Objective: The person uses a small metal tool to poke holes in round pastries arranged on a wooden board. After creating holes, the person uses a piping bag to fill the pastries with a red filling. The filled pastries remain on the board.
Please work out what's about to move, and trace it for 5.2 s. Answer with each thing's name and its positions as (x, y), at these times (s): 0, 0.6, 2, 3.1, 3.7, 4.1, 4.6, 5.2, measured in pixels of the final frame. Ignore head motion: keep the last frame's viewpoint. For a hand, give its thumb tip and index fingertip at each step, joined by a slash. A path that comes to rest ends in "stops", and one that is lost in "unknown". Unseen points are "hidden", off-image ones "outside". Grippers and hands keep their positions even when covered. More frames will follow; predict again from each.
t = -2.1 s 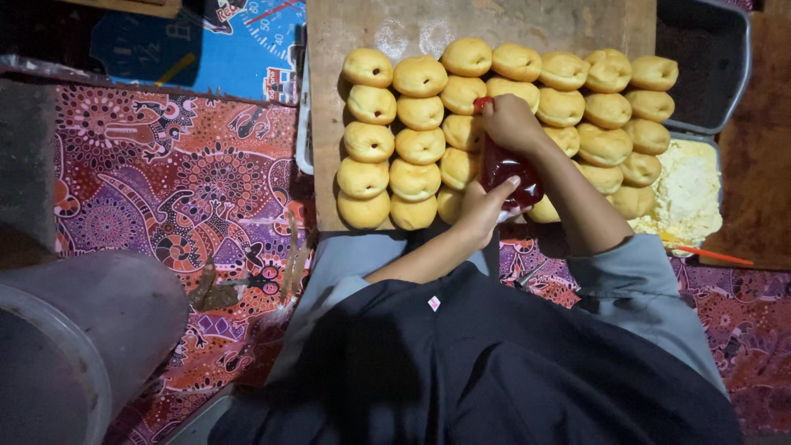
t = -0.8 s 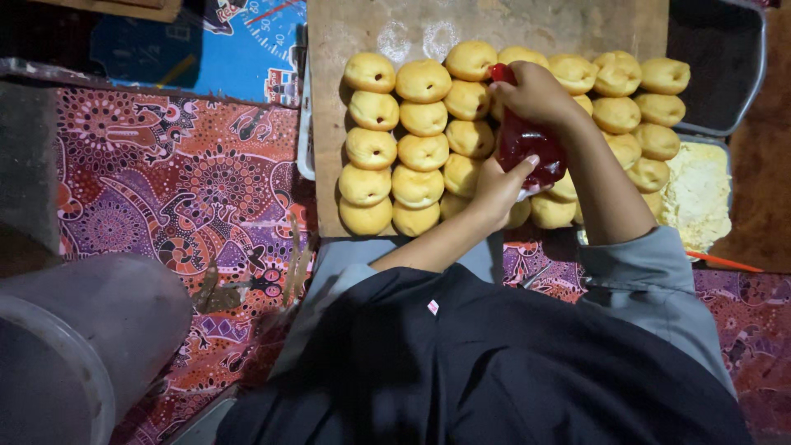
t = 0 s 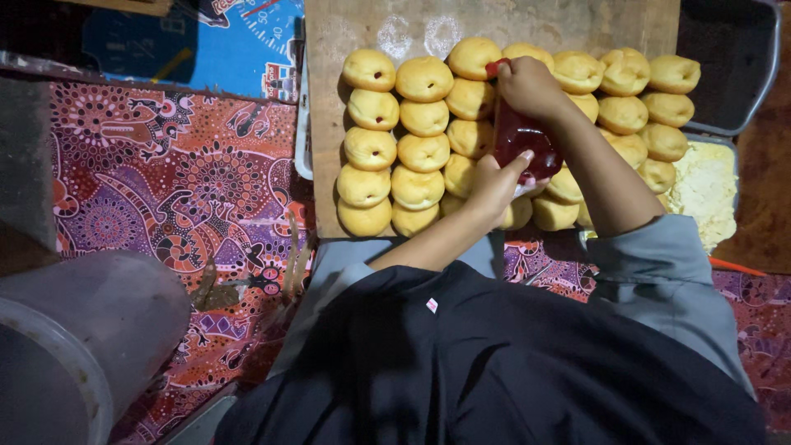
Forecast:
piping bag of red filling: (525, 135) (522, 136) (538, 300) (531, 286) (553, 294) (577, 279) (578, 275) (572, 262)
left hand: (530, 155)/(532, 152) (528, 155)/(530, 154) (542, 318)/(541, 301) (537, 302)/(539, 292) (555, 308)/(557, 292) (586, 299)/(585, 276) (588, 293)/(588, 270) (583, 276)/(584, 265)
right hand: (499, 64)/(494, 70) (489, 66)/(495, 70) (542, 256)/(549, 246) (545, 231)/(535, 234) (561, 253)/(573, 251) (575, 234)/(581, 228) (573, 224)/(570, 218) (574, 200)/(567, 211)

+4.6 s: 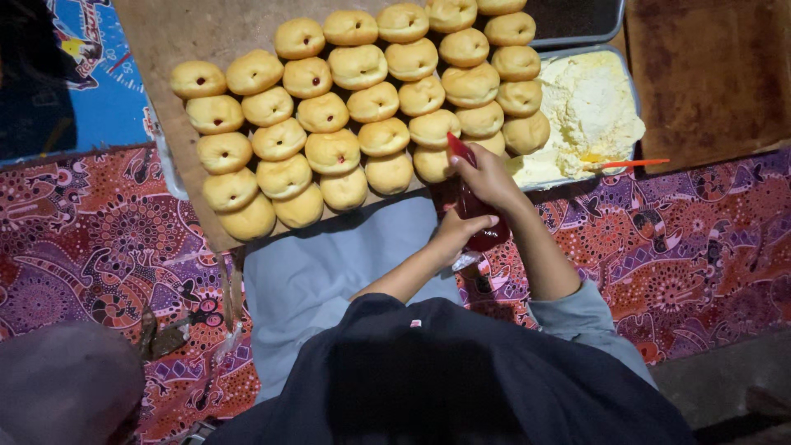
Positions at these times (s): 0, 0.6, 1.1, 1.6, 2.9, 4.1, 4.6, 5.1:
piping bag of red filling: (480, 208) (475, 198) (492, 205) (492, 168) (492, 165) (488, 138) (494, 140) (489, 105)
left hand: (494, 221)/(493, 201) (485, 207)/(488, 197) (497, 214)/(498, 197) (504, 179)/(503, 163) (498, 171)/(499, 164) (492, 140)/(494, 136) (500, 147)/(501, 145) (499, 109)/(502, 110)
right hand: (452, 159)/(454, 156) (454, 138)/(459, 153) (468, 150)/(477, 138) (450, 121)/(462, 115) (442, 116)/(462, 120) (434, 83)/(456, 93) (441, 106)/(461, 102) (442, 54)/(460, 47)

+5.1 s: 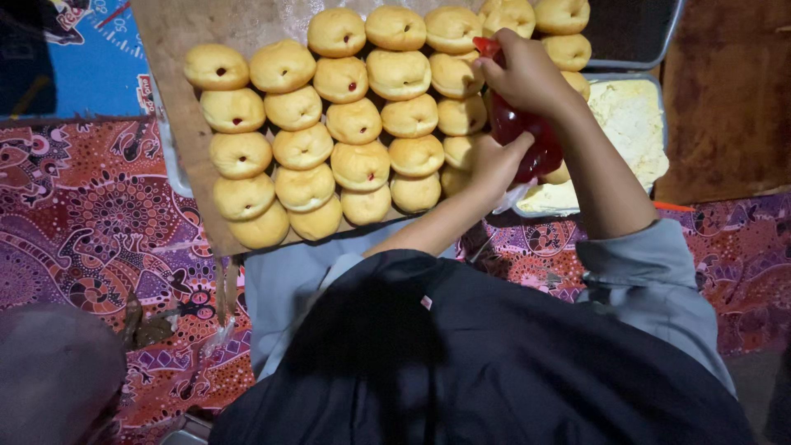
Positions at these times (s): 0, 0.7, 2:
piping bag of red filling: (523, 127) (521, 118) (563, 255)
left hand: (535, 134)/(536, 134) (527, 121)/(531, 129) (569, 277)/(562, 267)
right hand: (478, 63)/(498, 57) (471, 49)/(492, 61) (565, 213)/(571, 204)

